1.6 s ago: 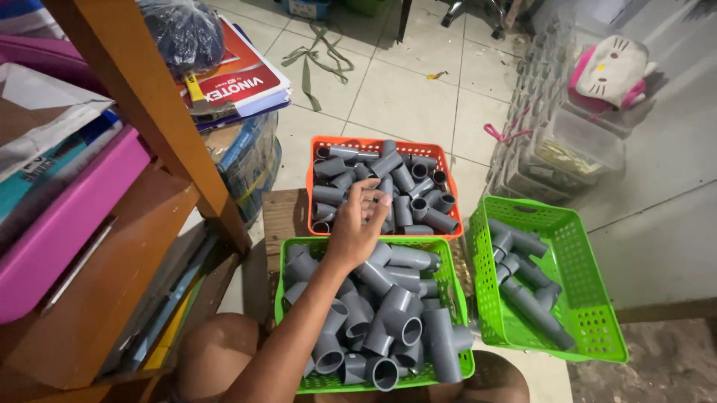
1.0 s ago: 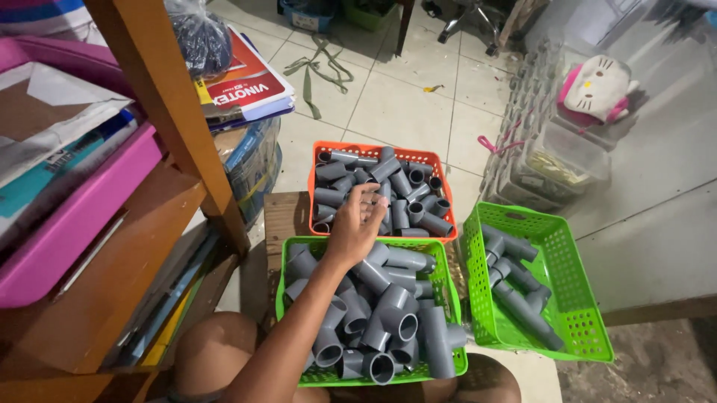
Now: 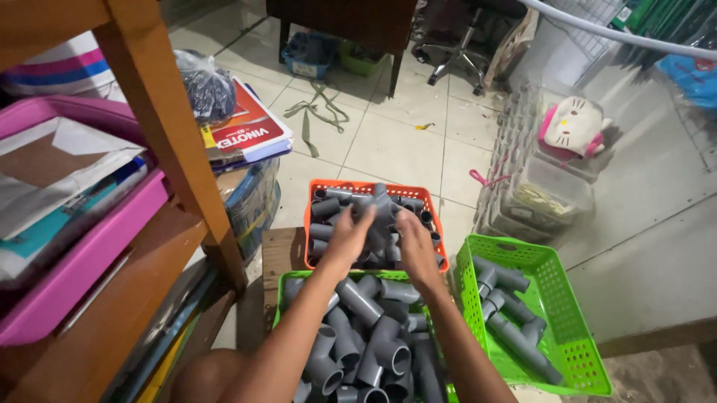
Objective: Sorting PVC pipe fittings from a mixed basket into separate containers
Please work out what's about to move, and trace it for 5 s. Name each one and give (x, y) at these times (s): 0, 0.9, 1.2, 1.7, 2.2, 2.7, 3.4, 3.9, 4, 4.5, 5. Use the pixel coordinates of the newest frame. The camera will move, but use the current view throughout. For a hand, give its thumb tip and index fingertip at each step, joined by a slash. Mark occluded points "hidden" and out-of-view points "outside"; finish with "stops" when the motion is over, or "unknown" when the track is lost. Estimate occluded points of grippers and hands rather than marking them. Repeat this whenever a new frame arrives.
gray PVC tee fitting: (379, 215) (370, 214) (359, 212) (379, 229) (384, 230) (374, 218) (379, 219) (388, 224) (380, 219) (376, 214) (375, 211)
short gray PVC coupling: hidden hidden (402, 214) (417, 207) (400, 216) hidden hidden (364, 211) (355, 207) (345, 205) (343, 205)
left hand: (385, 209)/(378, 206) (365, 203)/(353, 200) (358, 203)/(342, 199) (388, 224)/(368, 202) (394, 241)/(382, 220) (381, 227)/(373, 201) (384, 225)/(371, 202) (394, 233)/(363, 206) (389, 226)/(355, 205) (378, 216)/(343, 205) (377, 217)/(340, 204)
right hand: (399, 214)/(395, 203) (386, 224)/(397, 212) (390, 213)/(399, 210) (428, 212)/(429, 204) (400, 221)/(399, 209) (381, 227)/(383, 196) (385, 233)/(385, 205) (428, 212)/(408, 205) (415, 215)/(410, 207) (387, 239)/(402, 217) (387, 244)/(399, 215)

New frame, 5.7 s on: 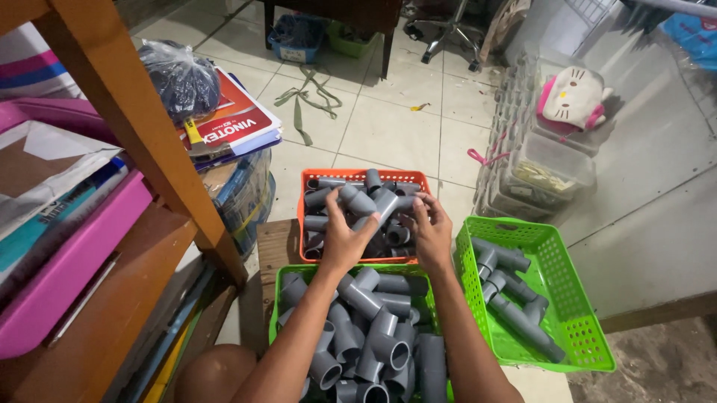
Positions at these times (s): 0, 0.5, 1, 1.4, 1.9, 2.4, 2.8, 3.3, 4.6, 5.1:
gray PVC tee fitting: (375, 209) (377, 218) (373, 217) (378, 207) (376, 205) (386, 213) (380, 209) (359, 194) (362, 199) (370, 204)
short gray PVC coupling: (408, 203) (407, 206) (395, 206) (387, 179) (401, 211) (410, 210) (348, 207) (333, 203) (328, 205) (334, 204)
short gray PVC coupling: hidden hidden hidden hidden hidden hidden hidden hidden (394, 210) (415, 202)
left hand: (381, 215)/(344, 188) (380, 218)/(348, 183) (379, 215)/(348, 189) (369, 208)/(349, 196) (385, 213)/(346, 185) (402, 243)/(352, 184) (391, 224)/(354, 191) (354, 196)/(324, 192) (369, 203)/(332, 191) (381, 212)/(343, 191)
right hand: (417, 200)/(415, 193) (421, 201)/(414, 190) (404, 206)/(396, 188) (366, 239)/(394, 183) (399, 222)/(395, 199) (410, 216)/(398, 203) (424, 201)/(400, 191) (372, 234)/(391, 197) (398, 218)/(385, 207) (427, 208)/(423, 197)

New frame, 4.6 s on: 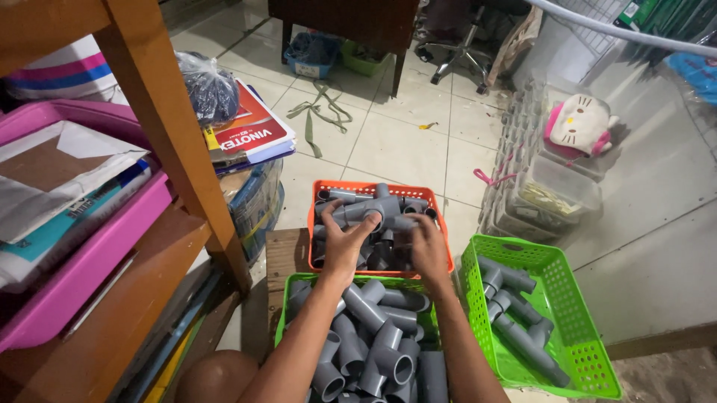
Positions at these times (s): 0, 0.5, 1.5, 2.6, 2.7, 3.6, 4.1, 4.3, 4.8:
gray PVC tee fitting: (373, 210) (380, 215) (386, 218) (405, 226) (404, 227) (553, 265) (535, 310) (530, 307) (528, 309)
short gray PVC coupling: (339, 215) (346, 214) (354, 215) hidden hidden hidden (562, 307) (551, 303) (552, 303)
short gray PVC coupling: (403, 223) (424, 216) (415, 217) (390, 231) (387, 233) (538, 260) (504, 310) (500, 305) (499, 306)
left hand: (380, 214)/(343, 201) (392, 224)/(355, 202) (404, 236)/(362, 202) (392, 235)/(396, 203) (395, 236)/(397, 203) (372, 215)/(382, 205) stops
right hand: (406, 231)/(394, 220) (435, 223)/(432, 212) (437, 215)/(421, 202) (386, 241)/(408, 200) (387, 240)/(406, 205) (533, 262)/(560, 246) (519, 328)/(534, 296) (514, 322)/(555, 289) (461, 351)/(460, 308)

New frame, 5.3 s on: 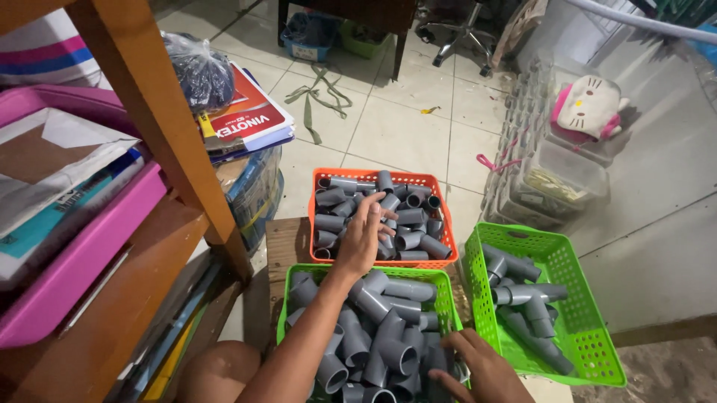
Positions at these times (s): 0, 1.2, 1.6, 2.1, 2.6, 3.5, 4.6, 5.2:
gray PVC tee fitting: (439, 364) (374, 205) (369, 209) (371, 214) (371, 213) (384, 217) (378, 218) (394, 226)
short gray PVC coupling: hidden hidden hidden (405, 220) (424, 209) (425, 211) (405, 201) (393, 198)
left hand: (374, 206)/(384, 193) (375, 198)/(361, 198) (359, 193)/(350, 196) (382, 204)/(355, 199) (378, 203)/(365, 203) (399, 215)/(374, 199) (377, 201)/(363, 198) (396, 217)/(370, 189)
right hand: (432, 375)/(443, 349) (419, 217)/(419, 201) (399, 241)/(403, 211) (394, 233)/(409, 214) (436, 209)/(428, 202) (440, 213)/(426, 212) (372, 243)/(418, 190) (404, 246)/(410, 198)

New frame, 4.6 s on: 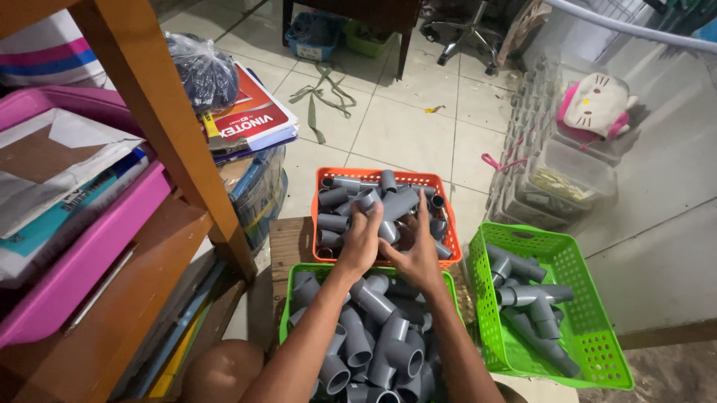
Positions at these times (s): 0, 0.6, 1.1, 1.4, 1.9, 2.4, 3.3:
gray PVC tee fitting: (382, 215) (398, 223) (401, 228) (375, 203) (373, 201) (376, 204) (396, 223)
short gray PVC coupling: (409, 198) (397, 195) (388, 201) (348, 186) (343, 187) (348, 188) (376, 197)
short gray PVC coupling: hidden hidden hidden hidden hidden (404, 232) (434, 210)
left hand: (381, 199)/(366, 196) (399, 215)/(374, 186) (402, 226)/(383, 195) (377, 203)/(342, 189) (367, 198)/(336, 187) (371, 200)/(340, 188) (405, 217)/(370, 190)
right hand: (376, 241)/(422, 187) (408, 244)/(414, 196) (419, 249)/(411, 201) (399, 226)/(398, 209) (391, 237)/(388, 224) (404, 245)/(399, 231) (444, 214)/(443, 204)

